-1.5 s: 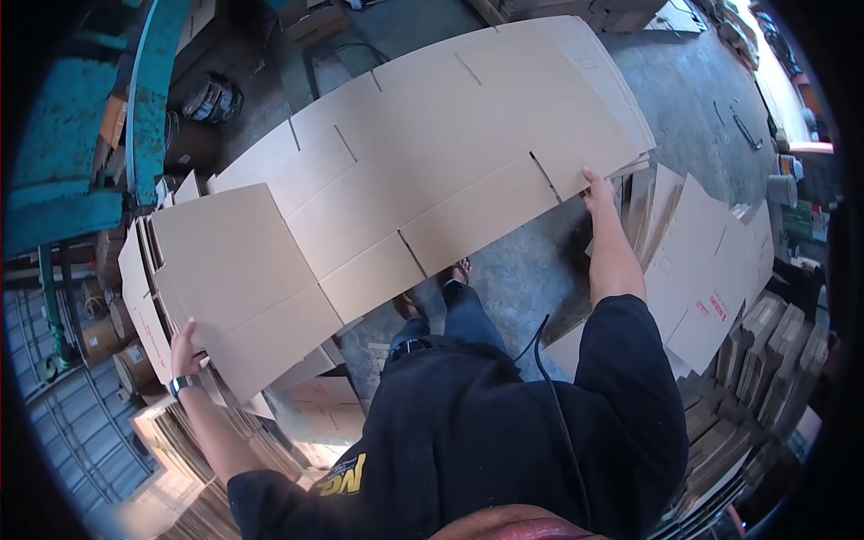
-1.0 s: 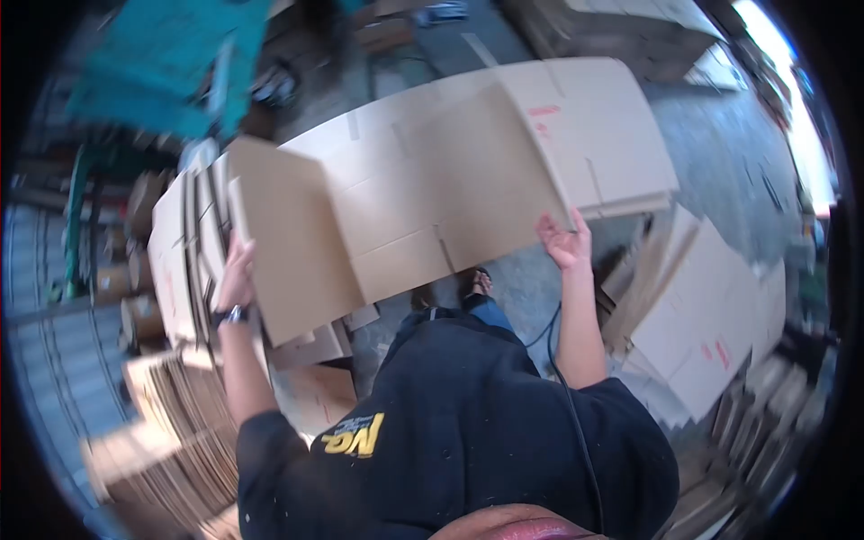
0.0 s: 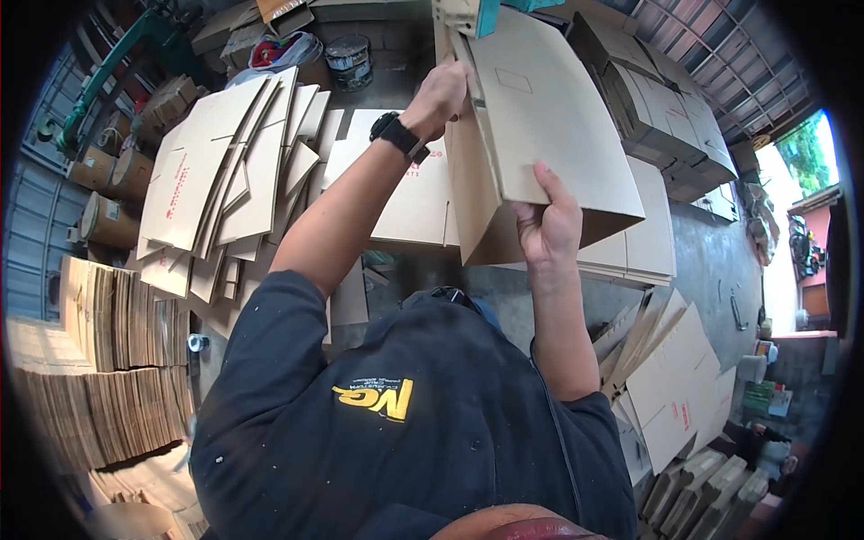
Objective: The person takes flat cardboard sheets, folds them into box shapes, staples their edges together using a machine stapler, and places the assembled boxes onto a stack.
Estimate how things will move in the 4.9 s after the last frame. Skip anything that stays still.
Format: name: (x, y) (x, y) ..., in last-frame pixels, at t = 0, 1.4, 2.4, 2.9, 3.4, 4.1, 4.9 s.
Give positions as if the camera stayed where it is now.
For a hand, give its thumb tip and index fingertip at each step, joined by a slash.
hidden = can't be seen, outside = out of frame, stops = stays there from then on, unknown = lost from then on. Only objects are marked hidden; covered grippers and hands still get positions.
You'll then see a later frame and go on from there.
Suzuki cardboard box blank: (527, 142) (521, 146) (507, 138) (519, 134) (513, 115) (516, 92) (526, 160)
left hand: (472, 70)/(473, 61) (465, 63)/(479, 67) (468, 75)/(443, 61) (476, 88)/(456, 79) (479, 87)/(461, 70) (472, 67)/(462, 47) (420, 70)/(435, 70)
right hand: (541, 166)/(529, 155) (481, 189)/(487, 172) (497, 198)/(490, 187) (503, 183)/(494, 174) (491, 152)/(488, 140) (486, 102)/(480, 96) (589, 240)/(580, 217)

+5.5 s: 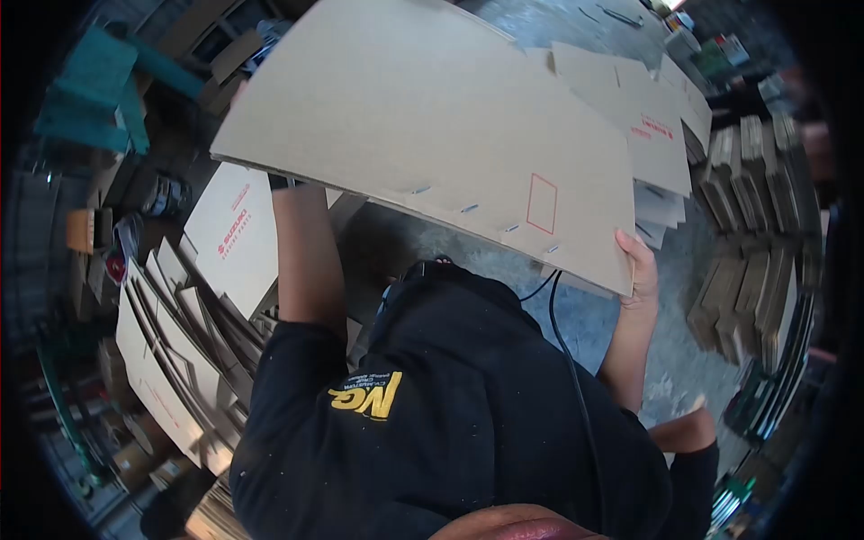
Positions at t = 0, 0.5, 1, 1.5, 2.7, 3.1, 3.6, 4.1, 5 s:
Suzuki cardboard box blank: (439, 128) (545, 86) (616, 54) (650, 87) (623, 118) stops
Suzuki cardboard box blank: (243, 229) (243, 229) (243, 229) (243, 229) (242, 206) (259, 184) (198, 219) (164, 279) (286, 167)
left hand: (267, 112)/(286, 96) outside (459, 47)/(468, 40) (498, 56)/(501, 46) (240, 304)/(243, 312) (237, 305)/(240, 314) (194, 331)/(191, 324) (206, 371)/(203, 361) (163, 321)/(179, 319)
right hand: (619, 233)/(602, 216) (648, 230)/(639, 204) (652, 178)/(649, 158) (661, 193)/(661, 181) (484, 209)/(484, 211) (406, 190)/(414, 186) (333, 181)/(308, 178) (218, 162)/(197, 177) (447, 121)/(470, 127)

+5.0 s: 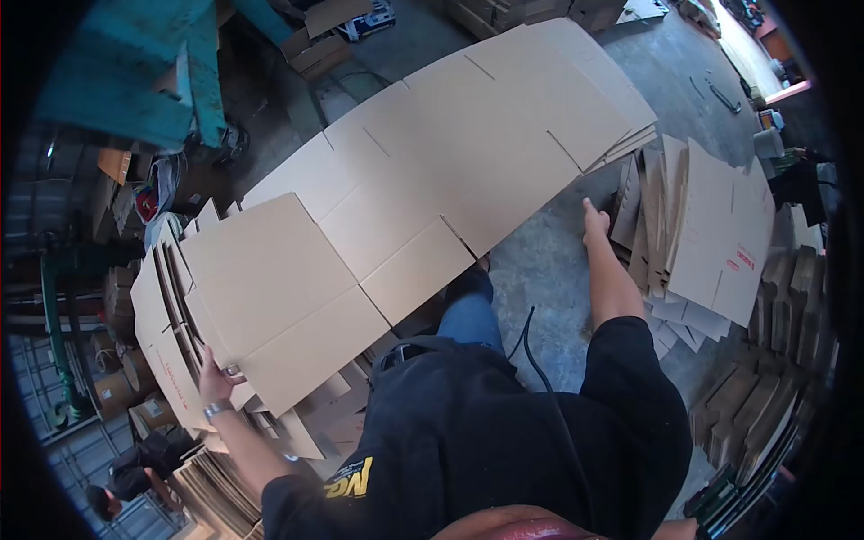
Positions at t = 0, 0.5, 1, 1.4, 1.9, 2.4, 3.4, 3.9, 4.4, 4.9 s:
Suzuki cardboard box blank: (412, 202) (409, 191) (446, 197) (394, 219) (308, 296) (260, 279) (315, 291) (304, 249) (288, 267) (254, 275)
left hand: (208, 346)/(228, 342) (211, 310)/(203, 300) (202, 279)/(188, 261) (248, 267)/(248, 253) (202, 246)/(193, 218) (168, 209)/(190, 168) (186, 191)/(224, 152) (204, 147)/(223, 132) (207, 171)/(207, 159) (205, 231)/(210, 199)
right hand: (586, 198)/(601, 209) (550, 196)/(560, 193) (614, 200)/(620, 196) (592, 186)/(575, 182) (440, 287)/(424, 271) (321, 353)/(312, 316) (332, 358)/(330, 315) (330, 361)/(326, 324) (343, 352)/(333, 325) (338, 332)/(327, 314)

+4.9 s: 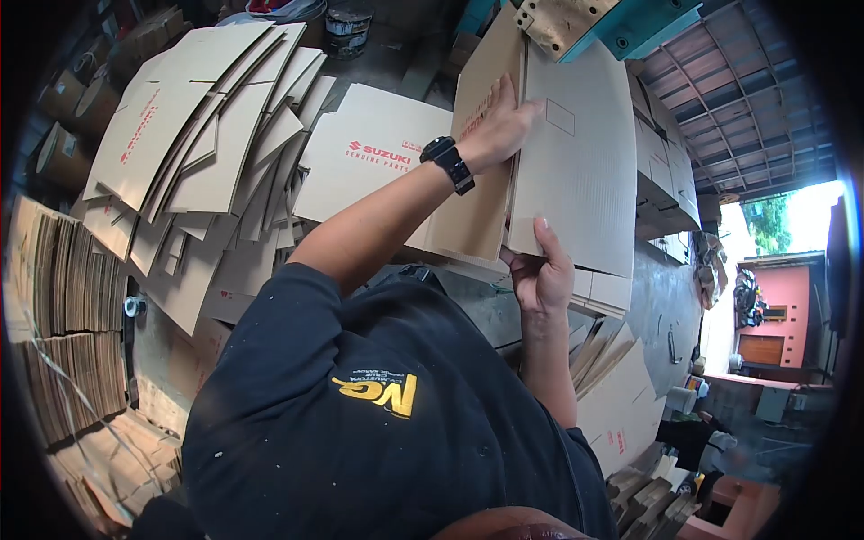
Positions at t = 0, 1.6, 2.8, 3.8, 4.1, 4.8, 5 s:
Suzuki cardboard box blank: (553, 155) (522, 165) (503, 180) (519, 179) (526, 180) (563, 185) (557, 189)
right hand: (544, 225)/(529, 211) (540, 225)/(539, 219) (585, 231)/(571, 223) (511, 239)/(501, 234) (540, 235)/(529, 225) (569, 241)/(551, 228) (584, 242)/(566, 229)

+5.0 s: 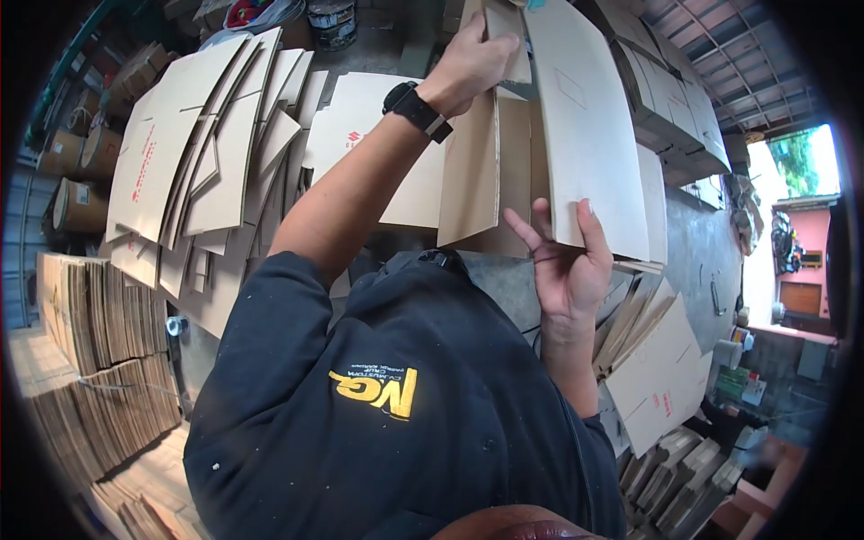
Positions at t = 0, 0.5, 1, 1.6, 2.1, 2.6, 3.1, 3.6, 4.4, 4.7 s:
Suzuki cardboard box blank: (547, 148) (548, 134) (541, 142) (544, 145) (549, 136) (551, 132) (547, 134) (548, 136) (546, 108) (543, 89)
left hand: (514, 40)/(513, 24) (507, 34)/(492, 17) (512, 35)/(519, 28) (503, 34)/(508, 39) (506, 40)/(469, 19) (506, 44)/(471, 24) (507, 45)/(473, 25) (512, 65)/(473, 40) (515, 69)/(477, 41) (513, 44)/(475, 26)
right hand: (584, 206)/(562, 193) (541, 204)/(524, 185) (525, 202)/(505, 191) (526, 203)/(511, 184) (528, 209)/(509, 192) (533, 214)/(511, 196) (528, 214)/(509, 201) (529, 203)/(508, 191) (535, 162)/(513, 150) (530, 133)/(512, 123)

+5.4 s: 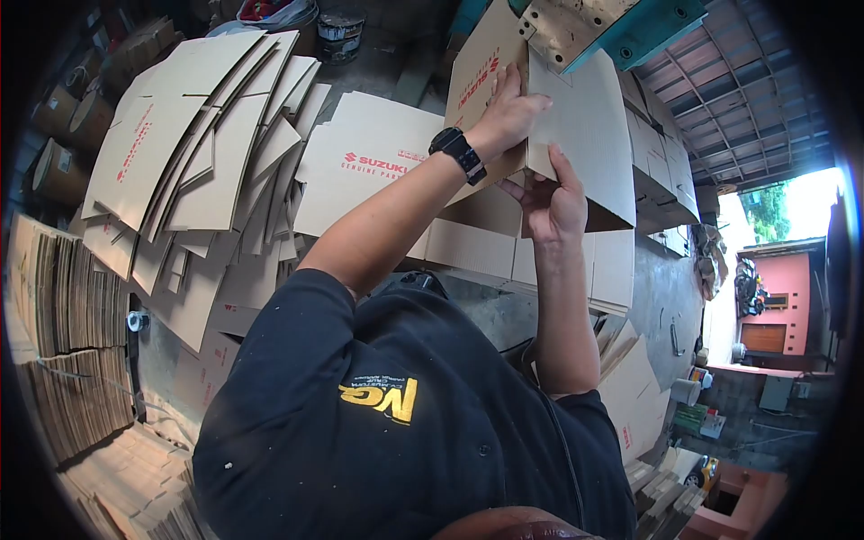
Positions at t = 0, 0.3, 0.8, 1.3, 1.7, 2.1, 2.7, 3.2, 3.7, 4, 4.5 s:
Suzuki cardboard box blank: (553, 121) (554, 118) (538, 177) (614, 397) (651, 412) (651, 440) (695, 410) stops
Suzuki cardboard box blank: (452, 223) (452, 223) (452, 223) (452, 223) (452, 223) (452, 223) (459, 189) (550, 208) (478, 288) (495, 163) (419, 154)
left hand: (548, 99)/(513, 71) (549, 95)/(513, 66) (463, 81)/(451, 77) (574, 257)/(579, 261) (742, 351)/(743, 360) (482, 303)/(478, 303) (311, 213)/(291, 216) (346, 189)/(355, 177) (200, 214)/(213, 181) (242, 228)/(245, 223) (215, 302)/(213, 286)
right hand: (555, 147)/(543, 143) (554, 143)/(540, 137) (607, 271)/(589, 253) (618, 464)/(614, 448) (595, 499)/(598, 489) (602, 456)/(592, 451) (506, 385)/(499, 388) (514, 291)/(518, 261) (671, 311)/(669, 286) (677, 153)/(688, 131) (573, 255)/(554, 269)

